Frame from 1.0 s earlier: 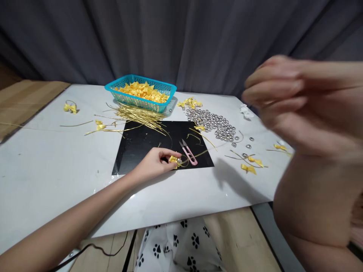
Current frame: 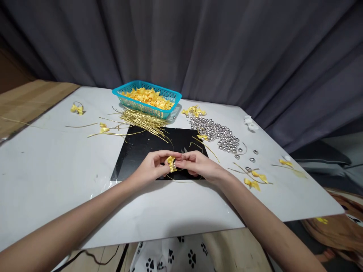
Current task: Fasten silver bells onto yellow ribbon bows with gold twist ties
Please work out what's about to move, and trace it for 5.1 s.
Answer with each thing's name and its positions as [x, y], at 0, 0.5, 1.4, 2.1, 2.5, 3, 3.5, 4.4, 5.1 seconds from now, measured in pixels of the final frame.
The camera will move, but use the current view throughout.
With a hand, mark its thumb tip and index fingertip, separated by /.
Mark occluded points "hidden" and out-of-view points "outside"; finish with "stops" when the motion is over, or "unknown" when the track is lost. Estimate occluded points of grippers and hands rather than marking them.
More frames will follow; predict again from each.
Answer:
yellow ribbon bow with silver bell: [171, 163] [175, 154] [176, 154] [170, 147] [175, 153] [178, 156] [176, 156] [177, 157] [171, 148]
thin gold tie: [174, 178] [178, 173] [191, 165] [192, 167] [194, 160] [180, 163] [179, 163] [180, 164] [199, 161]
left hand: [176, 168]/[182, 158] [179, 157]/[175, 161] [175, 154]/[171, 161] [169, 148]/[165, 151] [174, 152]/[170, 159] [177, 156]/[175, 161] [174, 157]/[172, 164] [176, 159]/[176, 163] [173, 151]/[168, 157]
right hand: [174, 164]/[177, 168] [179, 147]/[179, 153] [193, 158]/[194, 159] [217, 184]/[217, 194] [210, 171]/[205, 162] [180, 162]/[177, 162] [179, 161]/[176, 162] [181, 161]/[180, 166] [237, 175]/[239, 185]

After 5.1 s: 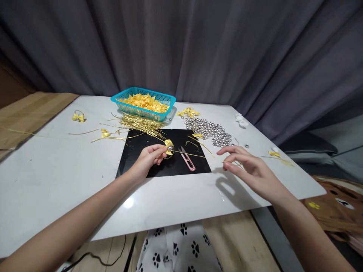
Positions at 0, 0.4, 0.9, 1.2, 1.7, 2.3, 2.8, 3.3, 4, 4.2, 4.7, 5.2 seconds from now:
yellow ribbon bow with silver bell: [169, 147] [172, 149] [172, 152] [172, 151] [173, 154] [173, 153] [173, 153] [173, 152] [173, 152] [173, 153] [172, 153] [171, 155]
thin gold tie: [194, 155] [198, 158] [201, 167] [184, 169] [183, 154] [189, 150] [198, 157] [176, 159] [176, 158] [176, 159] [177, 162] [201, 156]
left hand: [171, 148]/[167, 154] [172, 149]/[171, 155] [174, 153]/[172, 158] [173, 152]/[172, 157] [175, 155]/[171, 160] [175, 154]/[172, 159] [175, 154]/[170, 160] [174, 154]/[171, 159] [177, 156]/[173, 160] [176, 157]/[173, 161] [173, 153]/[169, 159] [169, 156]/[167, 161]
right hand: [225, 163]/[228, 173] [247, 171]/[240, 175] [273, 188]/[260, 189] [211, 156]/[203, 148] [189, 136]/[185, 138] [205, 135]/[201, 138] [250, 117]/[249, 123] [174, 158]/[175, 161] [174, 158]/[175, 161] [174, 158]/[176, 161] [183, 151]/[185, 155] [276, 123]/[278, 132]

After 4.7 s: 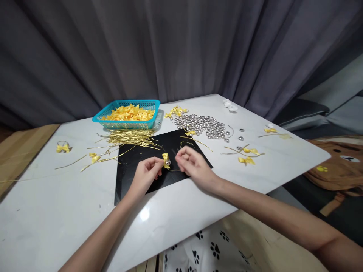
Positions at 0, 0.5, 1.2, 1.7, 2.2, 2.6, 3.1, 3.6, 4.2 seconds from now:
thin gold tie: [174, 170] [195, 159] [172, 168] [171, 169] [172, 168] [172, 167] [172, 164] [174, 165] [175, 156]
left hand: [168, 161]/[166, 168] [165, 164]/[165, 170] [169, 162]/[168, 169] [168, 161]/[169, 166] [168, 163]/[170, 167] [170, 162]/[170, 167] [162, 156]/[162, 161] [165, 157]/[163, 163] [169, 164]/[169, 170]
right hand: [176, 157]/[180, 160] [259, 108]/[264, 117] [170, 169]/[173, 172] [171, 165]/[174, 170] [170, 164]/[175, 170] [168, 165]/[175, 171] [181, 167]/[182, 171] [182, 167]/[182, 166] [178, 145]/[179, 151]

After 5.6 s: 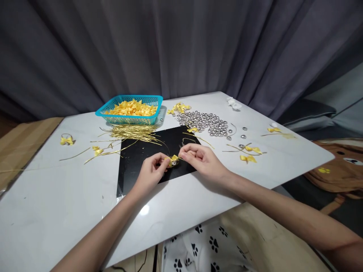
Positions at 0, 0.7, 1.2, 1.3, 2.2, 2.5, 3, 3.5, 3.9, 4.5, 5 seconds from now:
yellow ribbon bow with silver bell: [174, 160] [175, 161] [173, 159] [173, 159] [174, 160] [173, 162] [180, 171] [172, 160] [179, 169] [175, 164] [174, 162]
thin gold tie: [178, 159] [173, 169] [176, 168] [176, 168] [177, 169] [177, 170] [176, 161] [176, 164] [177, 160] [179, 158] [173, 171]
left hand: [173, 158]/[171, 165] [174, 159]/[172, 165] [173, 157]/[170, 162] [174, 157]/[171, 163] [173, 158]/[171, 164] [171, 159]/[170, 165] [176, 169]/[175, 174] [172, 158]/[168, 164] [176, 167]/[174, 172] [174, 161]/[172, 167] [175, 159]/[171, 165]
right hand: [180, 151]/[181, 156] [177, 173]/[178, 178] [189, 174]/[187, 179] [190, 175]/[188, 179] [193, 187]/[189, 189] [190, 185]/[192, 189] [172, 149]/[174, 152] [183, 161]/[181, 164] [179, 152]/[180, 155] [189, 153]/[188, 156] [181, 180]/[177, 181]

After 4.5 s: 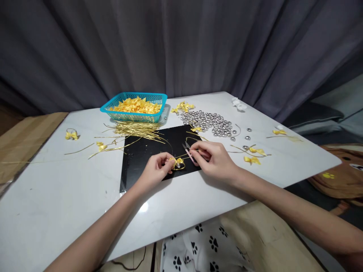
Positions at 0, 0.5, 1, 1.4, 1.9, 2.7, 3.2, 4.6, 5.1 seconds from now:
thin gold tie: [183, 156] [176, 169] [180, 169] [181, 169] [181, 170] [176, 172] [177, 172] [176, 170] [175, 168]
right hand: [193, 152]/[191, 155] [184, 178]/[179, 180] [191, 177]/[189, 181] [194, 179]/[193, 183] [194, 185]/[192, 187] [173, 154]/[173, 157] [175, 154]/[175, 157] [171, 150]/[172, 152] [171, 153]/[172, 155]

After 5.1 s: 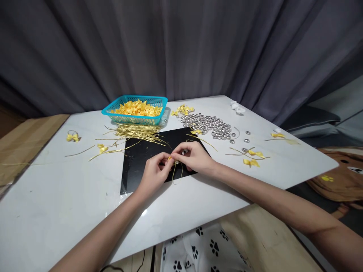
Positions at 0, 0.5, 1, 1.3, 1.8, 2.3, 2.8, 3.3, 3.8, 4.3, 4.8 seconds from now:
yellow ribbon bow with silver bell: [175, 159] [177, 159] [176, 161] [175, 161] [178, 161] [175, 160] [178, 163] [171, 155] [167, 151] [175, 158] [176, 161]
thin gold tie: [176, 171] [176, 171] [176, 150] [182, 143] [184, 153] [179, 161] [181, 162] [178, 158] [175, 153] [191, 144] [192, 144]
left hand: [176, 158]/[175, 163] [172, 160]/[174, 164] [171, 162]/[172, 167] [171, 161]/[172, 167] [176, 160]/[173, 165] [177, 160]/[173, 164] [180, 163]/[174, 167] [171, 154]/[168, 158] [168, 151]/[164, 155] [173, 158]/[172, 164] [171, 163]/[173, 167]
right hand: [172, 155]/[172, 158] [172, 148]/[175, 150] [180, 130]/[183, 132] [193, 120]/[196, 119] [187, 139]/[187, 137] [182, 158]/[180, 161] [178, 155]/[181, 158] [174, 163]/[181, 148] [179, 155]/[184, 162] [209, 125]/[212, 137] [221, 109]/[232, 126]

